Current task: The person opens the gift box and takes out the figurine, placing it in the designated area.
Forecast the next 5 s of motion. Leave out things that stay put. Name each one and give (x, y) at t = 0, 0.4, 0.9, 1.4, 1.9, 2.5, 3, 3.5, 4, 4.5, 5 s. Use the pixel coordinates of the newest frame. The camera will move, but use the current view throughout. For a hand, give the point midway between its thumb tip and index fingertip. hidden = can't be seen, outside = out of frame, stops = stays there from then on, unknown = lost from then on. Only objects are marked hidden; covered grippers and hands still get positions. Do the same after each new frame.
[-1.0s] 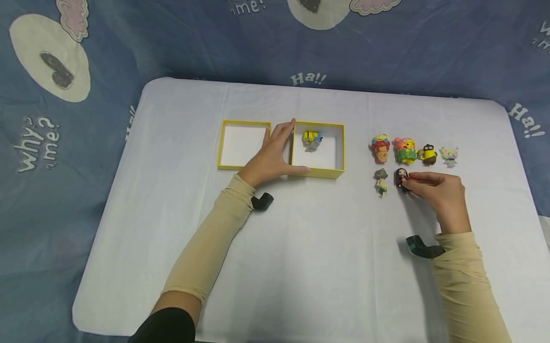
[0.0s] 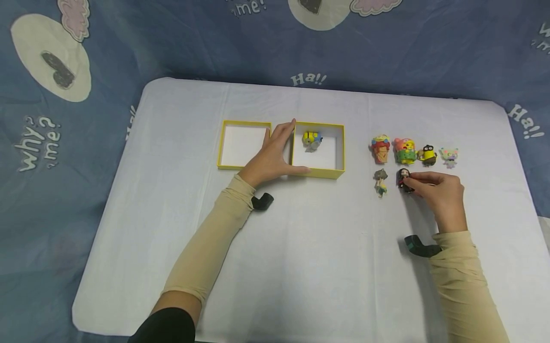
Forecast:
right hand: (398, 177) (398, 177) (400, 178) (408, 170) (387, 159) (355, 151) (328, 145) (314, 143) (305, 141) (300, 141) (298, 142)

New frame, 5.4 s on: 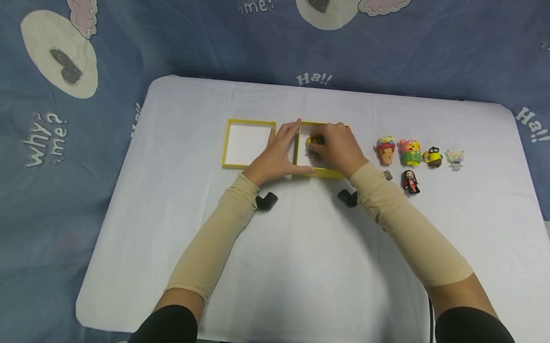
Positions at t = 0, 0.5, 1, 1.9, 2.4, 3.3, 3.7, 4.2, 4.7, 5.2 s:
yellow minion figurine in blue overalls: (315, 141) (315, 143) (315, 143) (319, 140) (325, 140) (348, 140) (364, 143) (381, 148) (399, 152) (416, 157)
right hand: (301, 143) (301, 143) (305, 143) (310, 139) (317, 138) (342, 139) (357, 141) (374, 147) (392, 150) (408, 158)

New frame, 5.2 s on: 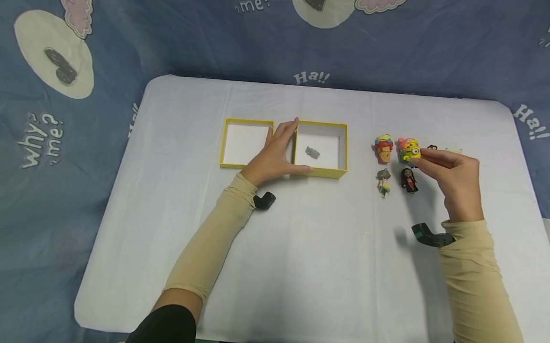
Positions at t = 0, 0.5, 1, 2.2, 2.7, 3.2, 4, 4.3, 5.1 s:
yellow minion figurine in blue overalls: (413, 155) (423, 162) (429, 172) (434, 178) stops
right hand: (406, 156) (416, 162) (421, 168) (426, 176) (425, 178) (425, 179) (432, 170) (423, 163) (367, 157)

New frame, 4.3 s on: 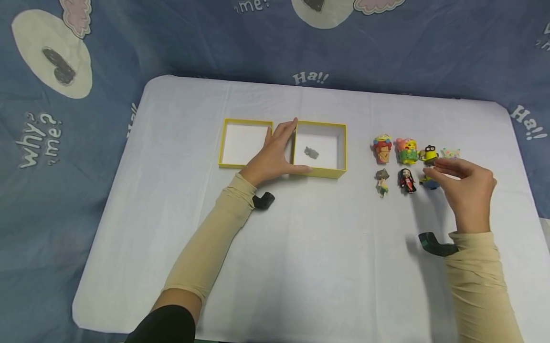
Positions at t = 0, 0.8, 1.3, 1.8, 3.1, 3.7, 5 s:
right hand: (421, 164) (365, 157) (336, 155) (319, 151) (302, 156) (294, 154) (299, 152)

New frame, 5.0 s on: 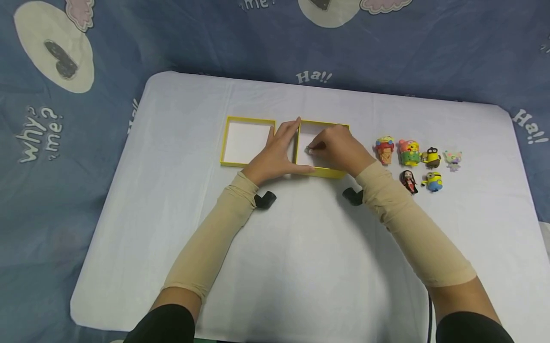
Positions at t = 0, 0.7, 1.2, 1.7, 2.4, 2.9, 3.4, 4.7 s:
tiny gray figurine: (309, 151) (314, 146) (325, 145) (337, 145) (359, 147) (381, 150) (401, 157) (451, 174)
right hand: (301, 152) (307, 148) (317, 145) (328, 146) (350, 147) (372, 150) (392, 158) (440, 173)

